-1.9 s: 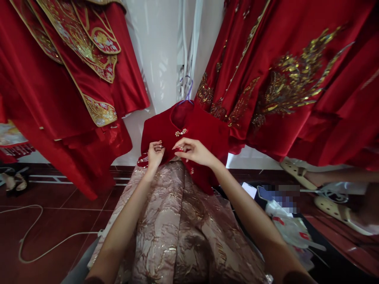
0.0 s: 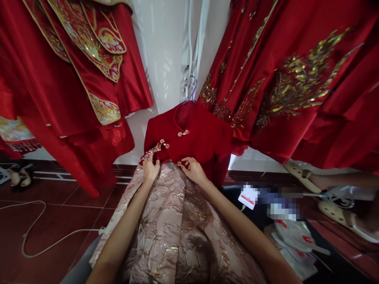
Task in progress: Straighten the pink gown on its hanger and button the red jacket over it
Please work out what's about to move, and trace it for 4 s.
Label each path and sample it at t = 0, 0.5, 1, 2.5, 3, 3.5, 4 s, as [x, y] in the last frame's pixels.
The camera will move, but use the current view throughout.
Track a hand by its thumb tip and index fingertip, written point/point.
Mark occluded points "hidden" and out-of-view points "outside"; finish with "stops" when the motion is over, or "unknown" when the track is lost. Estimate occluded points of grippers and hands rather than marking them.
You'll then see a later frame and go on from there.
left hand: [159, 161]/[157, 153] [164, 160]/[160, 153] [158, 158]/[159, 154] [168, 166]/[165, 161] stops
right hand: [182, 167]/[182, 162] [176, 168]/[181, 167] [185, 164]/[191, 162] [171, 162]/[170, 160] [171, 162]/[169, 159] [172, 161]/[169, 159] [177, 170]/[175, 164]

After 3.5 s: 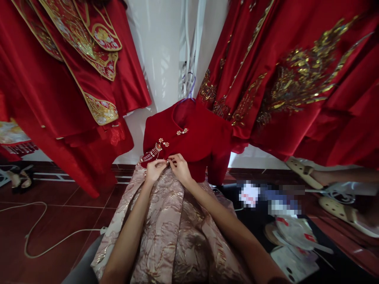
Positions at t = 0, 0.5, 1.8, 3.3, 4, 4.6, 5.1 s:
left hand: [167, 164]/[167, 162] [167, 167]/[165, 163] [168, 169]/[167, 166] [175, 167]/[173, 165] [165, 142]/[165, 144] [185, 136]/[184, 133] [187, 136]/[184, 134]
right hand: [171, 161]/[168, 158] [176, 170]/[174, 164] [173, 175]/[171, 161] [177, 172]/[178, 162] [179, 171]/[177, 164] [177, 174]/[178, 172] [176, 175]/[178, 172]

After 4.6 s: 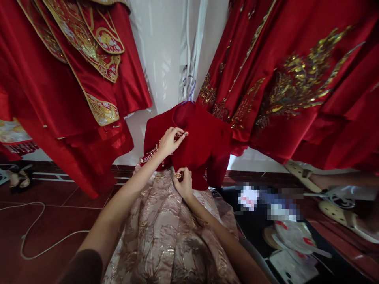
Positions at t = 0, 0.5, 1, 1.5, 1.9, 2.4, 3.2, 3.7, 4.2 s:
red velvet jacket: [188, 144] [189, 144] [189, 144] [190, 144] [189, 144] [190, 143] [188, 123] [187, 128] [142, 164]
pink brocade gown: [172, 226] [172, 226] [172, 226] [172, 226] [172, 226] [172, 226] [172, 226] [172, 226] [177, 205]
left hand: [185, 138]/[183, 135] [186, 138]/[184, 136] [186, 134]/[183, 134] [190, 128]/[186, 124] [195, 134]/[192, 132] [181, 127]/[176, 125] [151, 119]/[149, 112] [146, 121]/[145, 125] [149, 157]/[149, 145]
right hand: [176, 176]/[177, 174] [176, 177]/[177, 173] [176, 176]/[177, 172] [176, 177]/[179, 171] [176, 176]/[179, 171] [185, 155]/[188, 151] [203, 123]/[213, 122] [215, 121]/[223, 129] [229, 123]/[227, 128]

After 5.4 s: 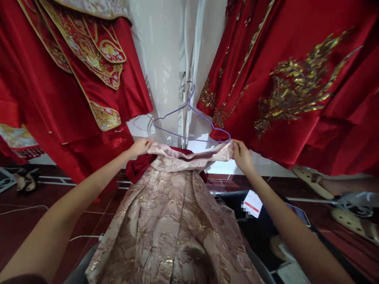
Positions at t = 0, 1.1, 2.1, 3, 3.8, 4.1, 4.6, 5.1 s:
left hand: [154, 142]/[152, 147] [177, 150]/[174, 151] [180, 151]/[177, 153] [140, 134]/[141, 136] [159, 118]/[160, 121] [145, 153]/[147, 147] [140, 167]/[140, 163] [144, 159]/[142, 158]
right hand: [234, 145]/[230, 141] [234, 138]/[234, 135] [239, 136]/[237, 133] [217, 120]/[217, 122] [215, 120]/[216, 123] stops

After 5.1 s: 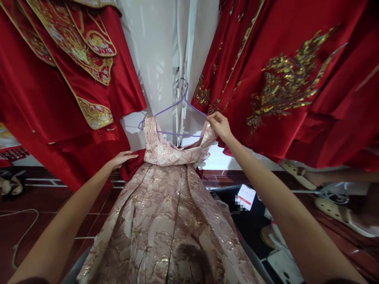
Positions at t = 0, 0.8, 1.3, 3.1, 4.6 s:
red velvet jacket: [133, 164] [162, 129] [164, 134] [172, 131] [180, 134]
pink brocade gown: [169, 213] [171, 213] [170, 215] [166, 191] [171, 213]
purple wire hanger: [182, 118] [183, 117] [184, 119] [180, 119] [183, 101]
left hand: [138, 157]/[137, 156] [159, 100]/[156, 100] [156, 118]/[152, 120] [162, 120]/[158, 123] [171, 132]/[167, 128]
right hand: [209, 119]/[209, 119] [208, 117]/[209, 121] [209, 115]/[210, 119] [196, 117]/[200, 112] [195, 133]/[198, 131]

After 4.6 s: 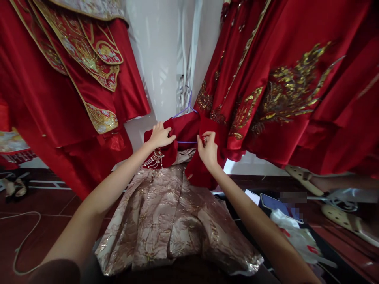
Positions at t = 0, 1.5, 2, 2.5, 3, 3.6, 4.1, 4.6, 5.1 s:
red velvet jacket: [184, 139] [186, 147] stops
left hand: [174, 137]/[170, 133] [185, 145]/[184, 144] [187, 146]/[186, 145] [185, 147]/[186, 146] [185, 148]/[188, 146] [182, 154]/[184, 156] [186, 163]/[190, 160] [164, 156]/[161, 152] [167, 154]/[166, 151]
right hand: [198, 138]/[201, 136] [191, 143]/[190, 140] [190, 144]/[188, 139] [187, 145]/[186, 139] [188, 151]/[193, 141] [200, 155]/[194, 146] [185, 166]/[186, 156] [188, 161]/[186, 153] [170, 152]/[170, 145]

